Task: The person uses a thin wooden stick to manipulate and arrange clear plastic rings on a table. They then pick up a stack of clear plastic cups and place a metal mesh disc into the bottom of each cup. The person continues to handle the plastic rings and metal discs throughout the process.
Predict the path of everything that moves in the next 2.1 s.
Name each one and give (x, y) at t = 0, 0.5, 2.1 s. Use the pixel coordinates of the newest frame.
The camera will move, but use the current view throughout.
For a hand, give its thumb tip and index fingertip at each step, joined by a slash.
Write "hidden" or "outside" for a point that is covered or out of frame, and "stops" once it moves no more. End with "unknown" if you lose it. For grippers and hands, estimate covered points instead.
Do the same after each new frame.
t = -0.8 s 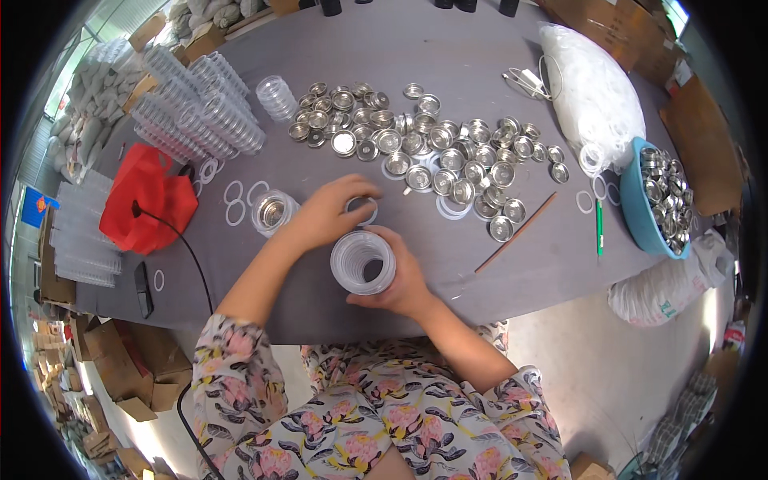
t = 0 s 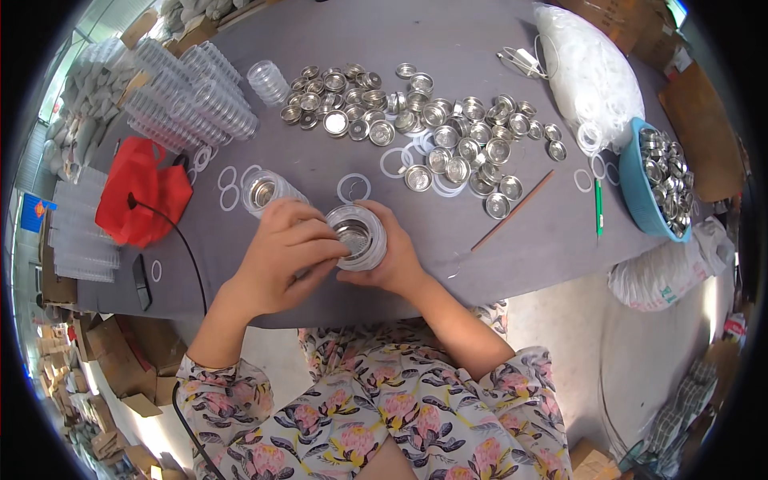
stack of clear plastic cups: (358, 238) (360, 239) (338, 241)
metal mesh disc: (352, 238) (356, 236) (258, 192)
metal mesh disc: (418, 179) (418, 179) (408, 158)
left hand: (329, 261)/(341, 244) (350, 268)/(355, 256) (370, 172)/(373, 161)

